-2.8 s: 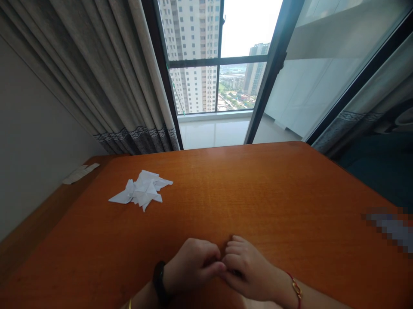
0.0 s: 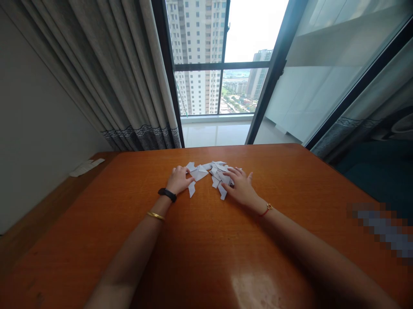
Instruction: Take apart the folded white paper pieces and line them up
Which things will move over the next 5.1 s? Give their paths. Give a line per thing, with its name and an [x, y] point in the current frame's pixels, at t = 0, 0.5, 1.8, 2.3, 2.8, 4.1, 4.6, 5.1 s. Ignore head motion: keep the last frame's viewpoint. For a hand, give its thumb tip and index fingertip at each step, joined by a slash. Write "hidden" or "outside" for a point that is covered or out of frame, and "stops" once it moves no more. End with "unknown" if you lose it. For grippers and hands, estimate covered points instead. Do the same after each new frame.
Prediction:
white folded paper butterflies: [192, 186] [187, 205] [199, 191] [196, 197] [204, 203] [214, 207] [215, 200] [216, 199]
left hand: [195, 179]/[191, 174] [190, 201]/[189, 193] [204, 199]/[203, 196] [202, 199]/[199, 197] [209, 205]/[207, 198] [207, 212]/[213, 212] [215, 213]/[217, 210] [211, 208]/[214, 206]
right hand: [223, 183]/[223, 174] [200, 173]/[202, 169] [209, 202]/[204, 194] [214, 163]/[217, 163] [219, 198]/[217, 199] [219, 211]/[216, 205] [217, 205]/[219, 207] [216, 204]/[219, 206]

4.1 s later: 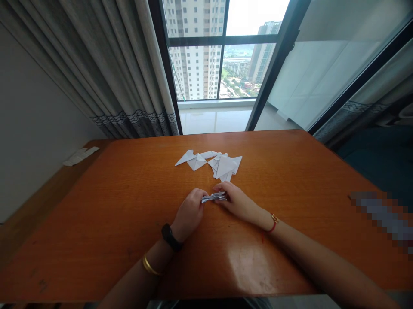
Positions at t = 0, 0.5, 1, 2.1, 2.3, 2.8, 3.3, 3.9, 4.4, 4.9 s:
white folded paper butterflies: [214, 197] [216, 192] [218, 190] [214, 196] [212, 194] [211, 193] [257, 154] stops
white folded paper hearts: [225, 166] [225, 166] [225, 166] [225, 166] [225, 166] [225, 166] [225, 166] [223, 166] [215, 195] [190, 185]
left hand: [205, 201]/[211, 201] [214, 203]/[216, 199] [210, 198]/[213, 196] [210, 198]/[212, 196] [206, 197]/[210, 197] [209, 197]/[210, 195] [212, 198]/[211, 194] [211, 196]/[211, 196] [216, 201]/[212, 209] [198, 188]/[198, 187]
right hand: [218, 199]/[215, 194] [216, 195]/[218, 196] [215, 194]/[218, 195] [214, 192]/[217, 193] [213, 194]/[214, 191] [213, 194]/[215, 195] [261, 144]/[263, 141] [226, 167]/[230, 162] [217, 181]/[218, 179] [236, 164]/[237, 158]

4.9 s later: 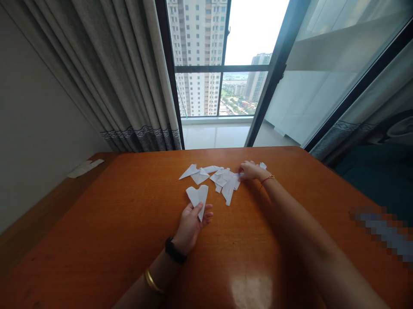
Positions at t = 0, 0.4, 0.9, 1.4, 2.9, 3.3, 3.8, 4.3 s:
white folded paper hearts: [198, 198] [201, 201] [203, 196] [201, 199] [186, 195] [199, 200] [204, 201] [217, 207]
left hand: [203, 203]/[203, 201] [209, 207]/[206, 197] [198, 197]/[202, 189] [201, 203]/[201, 193] [190, 199]/[188, 191] [202, 202]/[202, 193] [204, 201]/[206, 193] [213, 213]/[213, 212]
right hand: [239, 179]/[239, 173] [253, 179]/[248, 177] [211, 202]/[214, 196] [231, 185]/[234, 184] [188, 175]/[186, 174] [217, 193]/[207, 192] [211, 213]/[208, 197] [220, 211]/[218, 211]

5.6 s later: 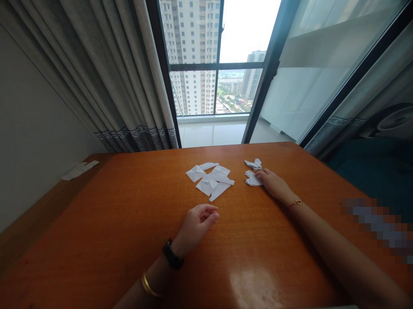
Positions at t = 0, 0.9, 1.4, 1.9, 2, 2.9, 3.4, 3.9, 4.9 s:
white folded paper hearts: [254, 179] [255, 178] [256, 181] [258, 189] stops
white folded paper squares: [207, 185] [207, 185] [207, 185] [207, 185] [205, 185] [196, 211] [198, 212] [199, 212] [201, 214]
right hand: [258, 177]/[255, 177] [252, 183]/[257, 175] [250, 183]/[256, 175] [214, 185]/[220, 184] [208, 187]/[215, 184] [196, 172]/[201, 168] [205, 181]/[203, 182] [204, 214]/[206, 213] [225, 165]/[227, 162]

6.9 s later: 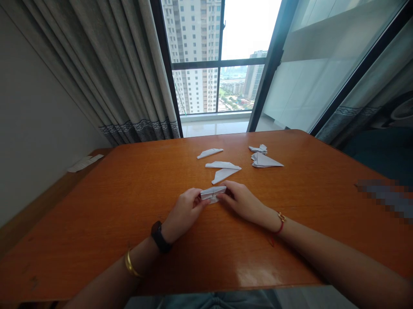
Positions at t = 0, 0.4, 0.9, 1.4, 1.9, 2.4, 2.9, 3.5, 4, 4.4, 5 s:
white folded paper squares: [213, 193] [211, 195] [239, 180] [276, 176] stops
long white folded paper pieces: [210, 153] [210, 153] [210, 153] [210, 153] [210, 153] [208, 153] [210, 159] [217, 166] [220, 157] [224, 177] [216, 194]
left hand: [208, 200]/[206, 203] [207, 199]/[204, 205] [212, 201]/[210, 199] [210, 206]/[210, 208] [211, 207]/[211, 209] [209, 207]/[210, 207] [210, 210]/[212, 211] [212, 213]/[212, 214] [212, 213]/[213, 213] [212, 213]/[213, 213] [214, 202]/[217, 200]
right hand: [218, 196]/[222, 197] [217, 196]/[222, 200] [239, 178]/[248, 183] [274, 178]/[279, 178] [249, 169]/[252, 163] [217, 152]/[215, 152] [217, 163]/[218, 158] [223, 175]/[225, 168] [222, 163]/[224, 162] [230, 177]/[222, 170] [221, 193]/[224, 194]

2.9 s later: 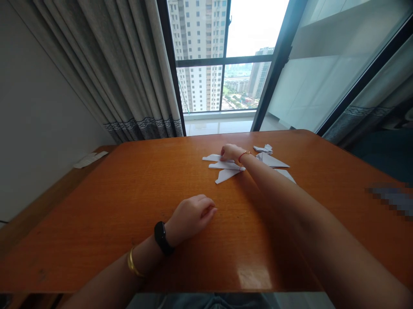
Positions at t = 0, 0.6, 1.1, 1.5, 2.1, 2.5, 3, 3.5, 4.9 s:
long white folded paper pieces: [214, 158] [221, 165] [225, 156] [227, 177] [221, 194] [219, 202] [219, 205] [218, 193] [256, 201]
left hand: [214, 210]/[215, 210] [215, 212]/[215, 213] [215, 212]/[216, 213] [215, 212]/[216, 212] [217, 202]/[220, 199] [219, 203]/[219, 203] [212, 197]/[218, 205] [210, 198]/[207, 185] [215, 206]/[216, 189]
right hand: [220, 162]/[221, 157] [227, 174]/[229, 167] [226, 162]/[227, 161] [233, 177]/[226, 170] [225, 192]/[227, 194] [221, 200]/[222, 195] [227, 195]/[230, 198] [229, 190]/[234, 189] [259, 196]/[263, 200]

